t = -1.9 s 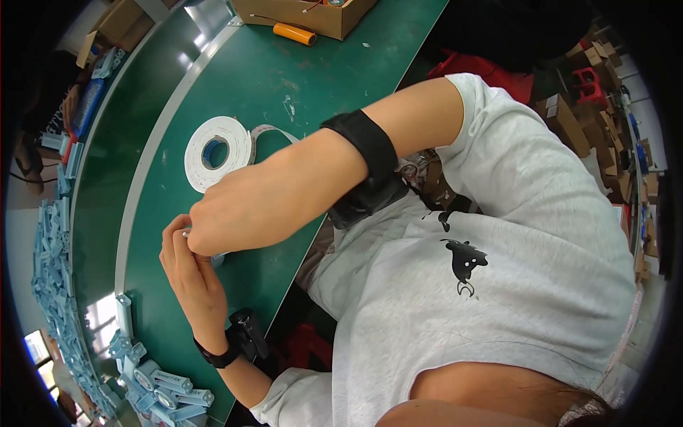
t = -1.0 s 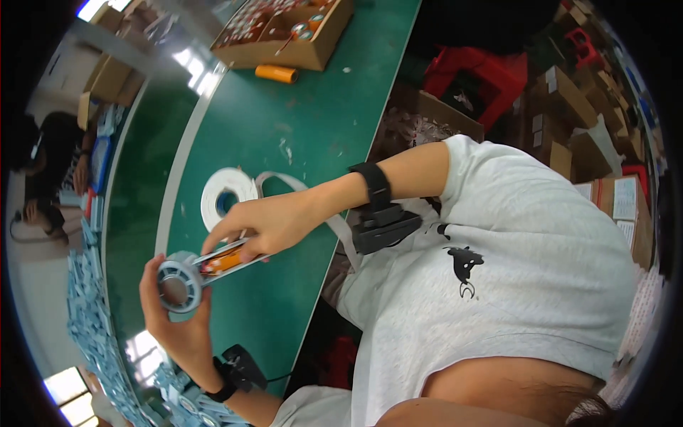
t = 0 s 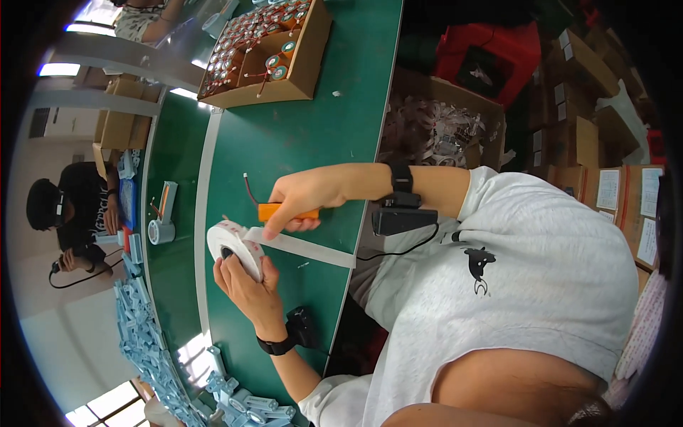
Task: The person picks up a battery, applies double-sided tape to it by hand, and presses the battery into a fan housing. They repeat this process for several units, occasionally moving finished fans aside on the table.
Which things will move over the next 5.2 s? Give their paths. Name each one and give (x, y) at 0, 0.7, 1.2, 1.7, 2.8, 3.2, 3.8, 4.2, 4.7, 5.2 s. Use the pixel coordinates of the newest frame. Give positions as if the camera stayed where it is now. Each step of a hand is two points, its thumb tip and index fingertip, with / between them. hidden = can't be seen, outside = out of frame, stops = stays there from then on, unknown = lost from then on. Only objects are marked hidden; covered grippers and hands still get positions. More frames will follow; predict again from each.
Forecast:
white double-sided tape roll: (235, 252) (212, 282) (224, 272) (255, 239) stops
orange battery with wire: (288, 212) (212, 255) (203, 215) (238, 119) (251, 290) (268, 298) (278, 304) (280, 284) (280, 293) (280, 301)
light blue fan housing: hidden hidden hidden hidden (285, 320) (289, 307) (283, 311) (283, 300) (279, 306) (281, 311)
left hand: (269, 256)/(243, 252) (249, 273)/(214, 275) (275, 262)/(242, 264) (195, 294)/(178, 278) (261, 323)/(244, 331) (286, 325)/(268, 309) (270, 316)/(268, 317) (261, 315)/(265, 317) stops
right hand: (270, 236)/(286, 231) (194, 266)/(209, 256) (182, 198)/(180, 211) (235, 74)/(205, 75) (263, 298)/(221, 283) (272, 306)/(246, 293) (293, 303)/(283, 304) (291, 294)/(281, 291) (286, 298)/(277, 300) (283, 301)/(276, 314)

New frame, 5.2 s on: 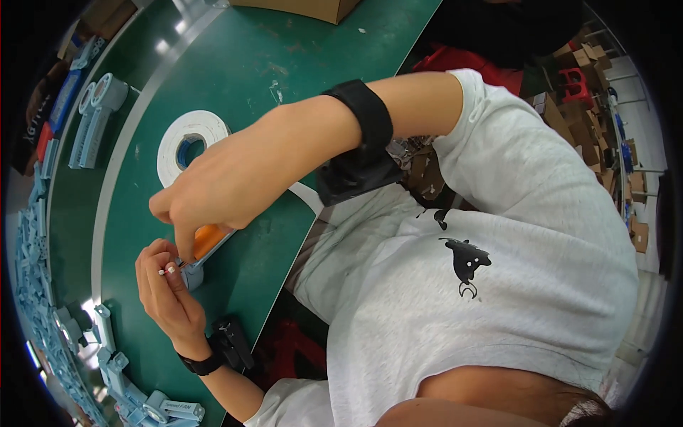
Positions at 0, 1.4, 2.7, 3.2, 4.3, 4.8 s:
light blue fan housing: (203, 256) (129, 30) hidden hidden hidden hidden
pair of light blue fan housings: (96, 115) (97, 113) (146, 348) stops
light blue fan housing: hidden hidden (152, 382) (171, 396) stops
left hand: (167, 261)/(173, 262) (123, 129)/(85, 134) (184, 381)/(173, 381) (170, 370)/(140, 372) outside outside
right hand: (212, 239)/(195, 258) (141, 31)/(155, 24) (238, 87)/(222, 86) (258, 50)/(269, 57) (292, 36)/(318, 54) (286, 44)/(313, 61)

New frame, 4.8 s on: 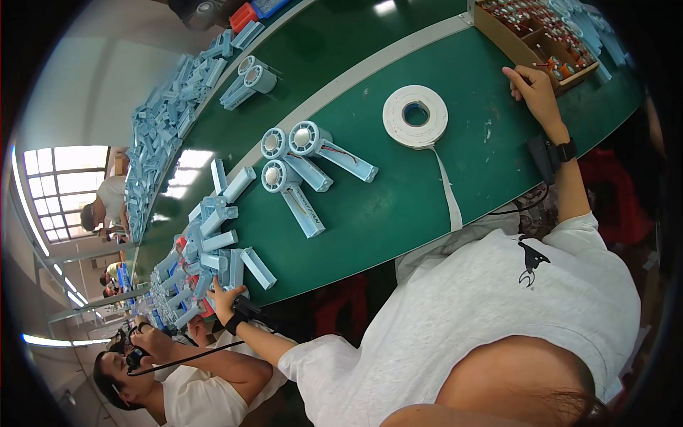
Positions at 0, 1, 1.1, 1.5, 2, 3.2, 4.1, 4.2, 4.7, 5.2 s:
white double-sided tape roll: (415, 116) (415, 116) (415, 116) (404, 176) (486, 96) (456, 91) stops
pair of light blue fan housings: (221, 284) (345, 92) (346, 102) (336, 112) (338, 126) stops
bunch of orange batteries: hidden hidden hidden hidden hidden hidden hidden hidden (499, 27) outside
left hand: (239, 293)/(210, 284) (310, 115)/(335, 75) (314, 123)/(345, 87) (306, 137)/(338, 97) (281, 87)/(278, 36) (238, 140)/(221, 132) (260, 177)/(254, 171) (287, 171)/(278, 157) (393, 158)/(393, 132) (419, 108)/(449, 76)
right hand: (503, 68)/(514, 88) (496, 73)/(506, 89) (498, 73)/(508, 89) (421, 205)/(416, 179) (494, 126)/(498, 98) (489, 81)/(487, 77) (480, 23)/(476, 10) (474, 21)/(473, 11) (476, 10)/(483, 13) outside

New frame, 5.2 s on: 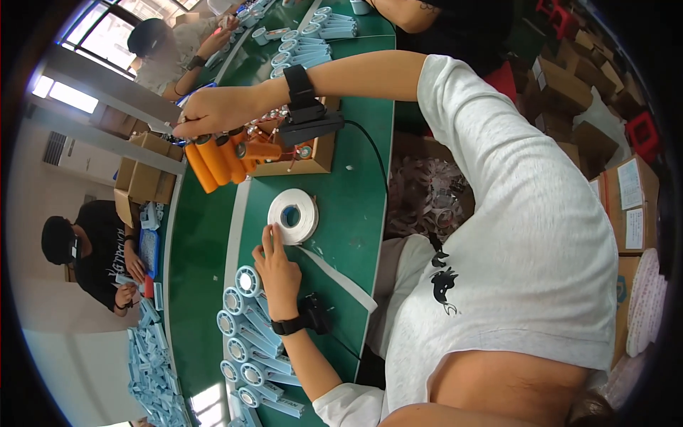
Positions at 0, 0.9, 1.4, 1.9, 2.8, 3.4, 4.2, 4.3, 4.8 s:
white double-sided tape roll: (292, 217) (283, 290) (267, 308) (232, 352) (247, 332) (260, 311) (302, 259) stops
light blue fan housing: (255, 291) (255, 291) (255, 291) (255, 291) (255, 291) (255, 291) (255, 291) (255, 291) (297, 292)
bunch of orange batteries: (224, 158) (257, 203) stops
orange battery with wire: hidden (278, 187) (312, 232) (324, 285) (271, 295) (248, 273) (294, 171) (293, 187) (317, 244)
left hand: (282, 268)/(273, 230) (316, 314)/(296, 298) (305, 311)/(278, 300) (255, 330)/(224, 337) (277, 317)/(253, 327) (293, 301)/(266, 306) (276, 261)/(262, 253) (254, 268)/(238, 254) (292, 306)/(271, 282)
right hand: (178, 141)/(202, 136) (289, 208)/(297, 191) (308, 263)/(297, 252) (320, 304)/(326, 294) (264, 302)/(251, 289) (246, 279)/(236, 270) (292, 176)/(274, 154) (293, 197)/(273, 172) (310, 252)/(304, 228)

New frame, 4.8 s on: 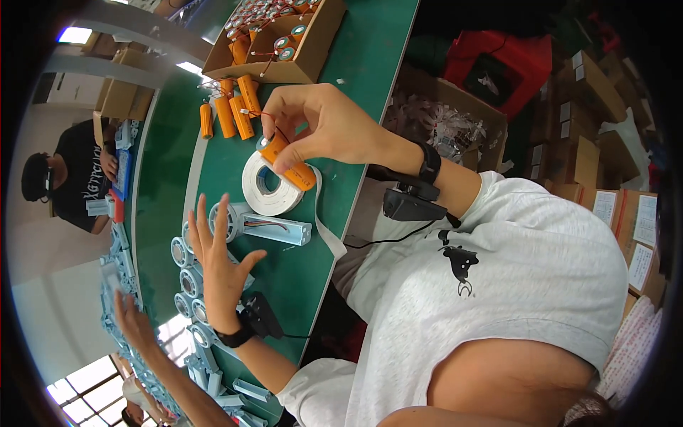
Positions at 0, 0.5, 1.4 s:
light blue fan housing: (259, 225) (245, 224) (267, 218)
orange battery with wire: (287, 162) (268, 225) (285, 208)
left hand: (255, 241)/(232, 210) (258, 233)/(253, 224) (235, 223)/(228, 205)
right hand: (276, 173)/(273, 139) (264, 239)/(259, 217) (278, 214)/(265, 212)

